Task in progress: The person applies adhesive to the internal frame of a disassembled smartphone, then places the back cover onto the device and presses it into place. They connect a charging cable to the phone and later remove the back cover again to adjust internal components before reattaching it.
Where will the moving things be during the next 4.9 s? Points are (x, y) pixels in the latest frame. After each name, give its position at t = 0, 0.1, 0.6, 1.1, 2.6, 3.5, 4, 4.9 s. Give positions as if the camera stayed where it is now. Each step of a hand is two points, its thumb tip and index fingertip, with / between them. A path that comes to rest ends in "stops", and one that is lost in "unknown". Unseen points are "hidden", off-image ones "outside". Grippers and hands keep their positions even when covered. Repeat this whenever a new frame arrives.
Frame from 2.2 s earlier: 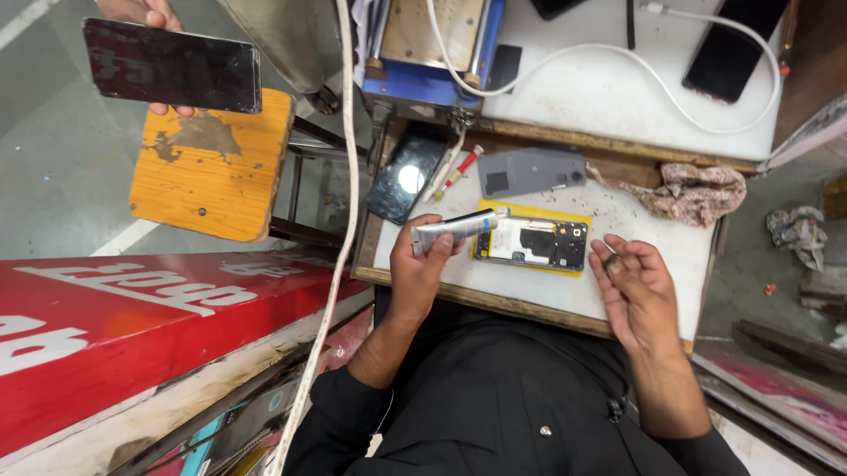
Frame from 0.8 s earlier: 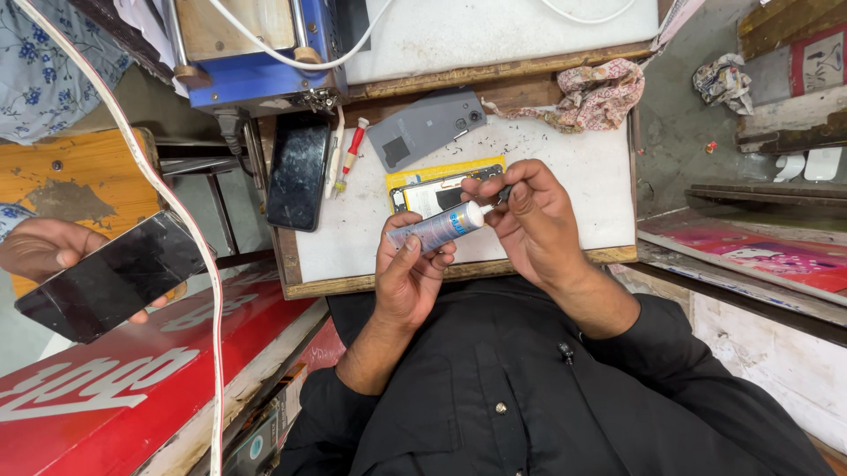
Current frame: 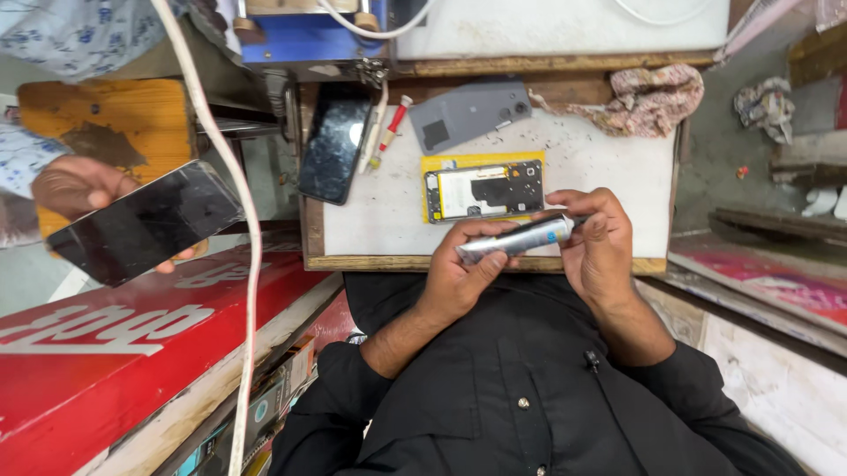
silver glue tube: (516, 239) (512, 240) (382, 218) (392, 216) (397, 227) (401, 246) (405, 250) (427, 243)
small black glue cap: (580, 222) (574, 231) (534, 245) (500, 257) (497, 257) (500, 258) (499, 256) (584, 225)
left hand: (498, 254)/(497, 231) (495, 253)/(495, 231) (386, 227)/(368, 209) (397, 223)/(380, 206) (401, 235)/(387, 219) (403, 253)/(389, 236) (408, 256)/(394, 240) (428, 251)/(417, 234)
right hand: (604, 223)/(578, 216) (585, 227)/(567, 218) (605, 215)/(597, 204) (483, 257)/(478, 220) (480, 257)/(477, 220) (482, 259)/(478, 222) (484, 257)/(479, 220) (565, 219)/(566, 204)

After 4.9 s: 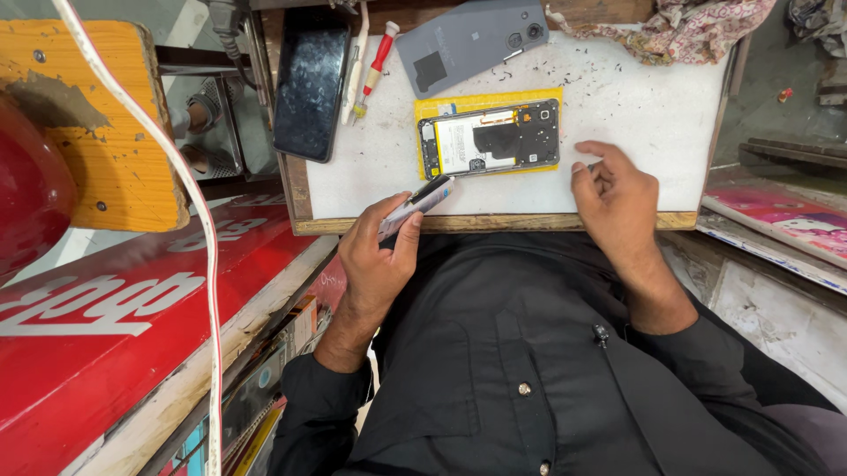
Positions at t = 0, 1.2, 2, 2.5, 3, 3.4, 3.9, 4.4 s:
silver glue tube: (416, 205) (456, 191) (491, 178) (504, 172) (523, 167) (531, 161) (531, 154) (528, 143)
left hand: (418, 214)/(403, 195) (456, 195)/(444, 176) (488, 184)/(480, 164) (502, 179)/(496, 158) (521, 176)/(515, 152) (528, 169)/(523, 144) (528, 160)/(523, 136) (527, 149)/(521, 124)

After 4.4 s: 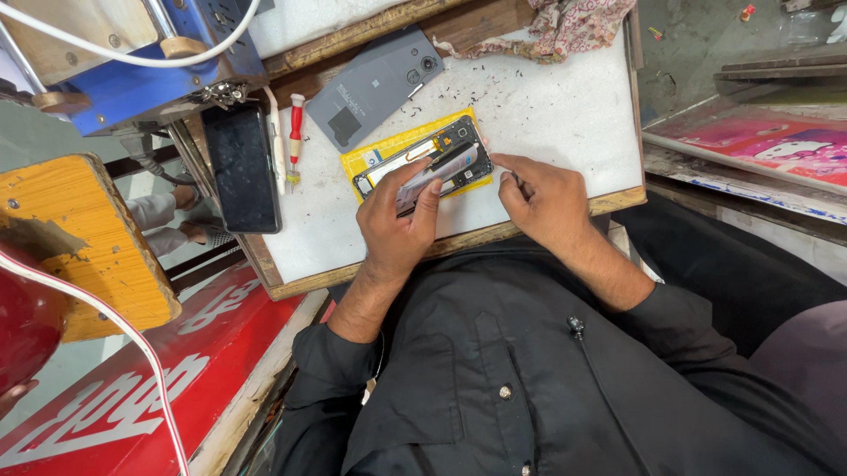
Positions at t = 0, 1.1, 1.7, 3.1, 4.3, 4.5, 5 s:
silver glue tube: (437, 176) (423, 146) (412, 150) (407, 158) (386, 169) (375, 177) (369, 185)
left hand: (437, 181)/(423, 160) (419, 156)/(404, 139) (412, 157)/(396, 139) (407, 165)/(391, 148) (386, 177)/(368, 161) (376, 184)/(360, 169) (371, 191)/(353, 177)
right hand: (507, 175)/(497, 154) (496, 184)/(476, 161) stops

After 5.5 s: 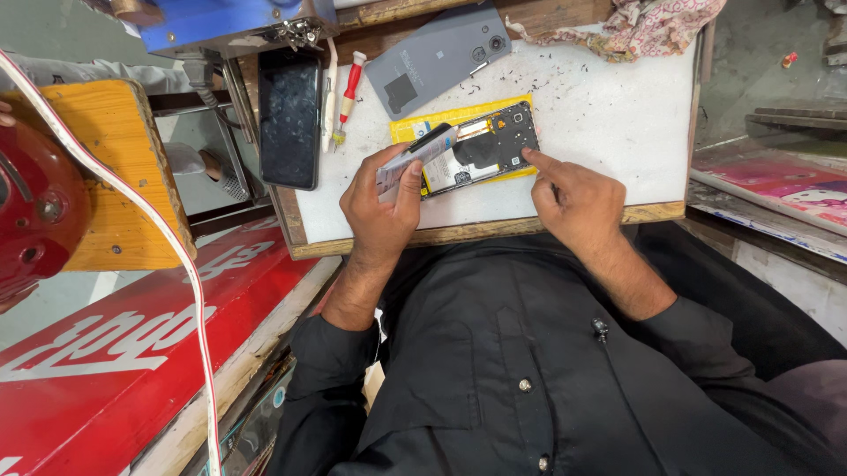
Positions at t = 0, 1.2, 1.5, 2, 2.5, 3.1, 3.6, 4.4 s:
silver glue tube: (416, 156) (381, 172) (370, 178) (359, 188) (372, 223) (372, 228) (388, 224) (409, 219)
small black glue cap: hidden (558, 189) (558, 189) (558, 188) (558, 185) (561, 183) (593, 161) (578, 156)
left hand: (416, 162)/(401, 145) (382, 177)/(366, 163) (371, 184)/(355, 171) (362, 193)/(346, 180) (375, 227)/(356, 215) (374, 234)/(358, 219) (389, 229)/(373, 213) (410, 222)/(395, 208)
right hand: (548, 173)/(530, 149) (548, 173)/(533, 148) (547, 174)/(533, 149) (544, 172)/(532, 147) (547, 172)/(533, 147) (549, 173)/(538, 147) (582, 161)/(601, 145) (568, 151)/(578, 148)

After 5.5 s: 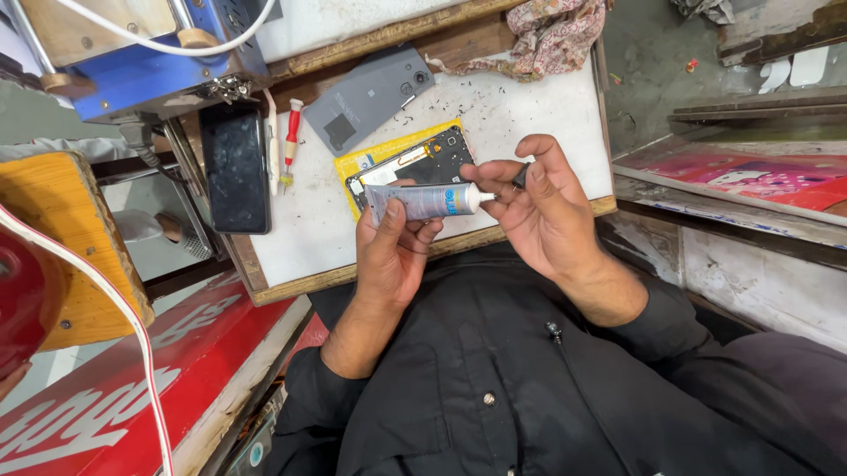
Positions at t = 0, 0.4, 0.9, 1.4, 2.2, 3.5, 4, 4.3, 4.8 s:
silver glue tube: (423, 201) (424, 202) (426, 205) (429, 206) (413, 221) (435, 91) hidden hidden hidden
small black glue cap: (521, 175) (519, 177) (518, 178) (518, 179) (491, 195) (496, 115) hidden hidden hidden
left hand: (390, 202)/(407, 185) (393, 206)/(405, 186) (397, 209)/(408, 187) (401, 211)/(411, 190) (404, 233)/(400, 205) (346, 218)/(318, 160) (302, 223)/(286, 204) (347, 153)/(324, 119) (364, 151)/(336, 88)
right hand: (540, 166)/(523, 152) (540, 173)/(523, 151) (539, 171)/(522, 151) (538, 180)/(529, 164) (505, 201)/(503, 185) (514, 99)/(496, 131) outside (493, 94)/(489, 76) (520, 100)/(493, 81)

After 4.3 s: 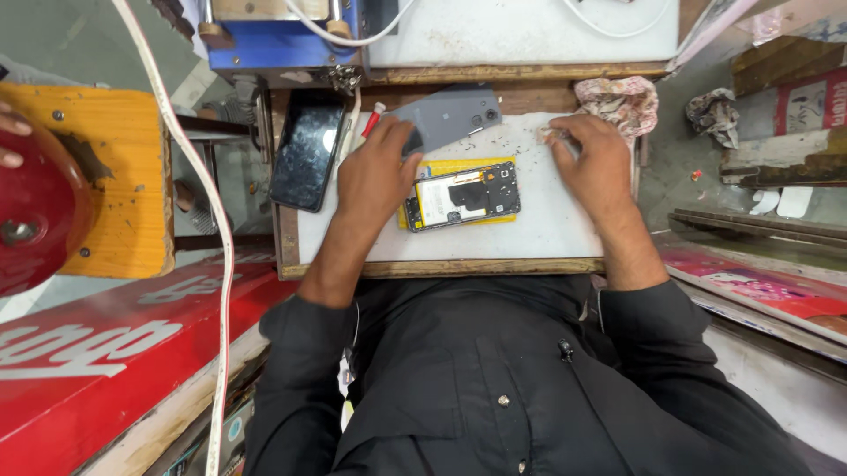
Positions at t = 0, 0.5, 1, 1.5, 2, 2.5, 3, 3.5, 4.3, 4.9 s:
grey phone back cover: (443, 119) (447, 128) (442, 128) (452, 112) (452, 109) (433, 117) (433, 123) (436, 125) (378, 159) (389, 166)
pink floral rag: (618, 104) (618, 104) (618, 104) (618, 104) (618, 104) (618, 104) (618, 104) (618, 104) (610, 105) (618, 73)
left hand: (417, 160)/(406, 126) (428, 163)/(423, 103) (421, 147)/(425, 111) (408, 140)/(406, 128) (426, 127)/(455, 106) (395, 120)/(447, 115) (396, 124)/(441, 115) (399, 125)/(454, 128) (388, 201)/(353, 161) (351, 184)/(410, 156)
right hand: (555, 141)/(556, 126) (579, 151)/(560, 129) (554, 155)/(545, 141) (522, 140)/(528, 112) (478, 106)/(474, 107) (477, 83)/(471, 83) (474, 85)/(469, 88) (494, 68)/(481, 74) (600, 133)/(609, 98) (659, 74)/(654, 69)

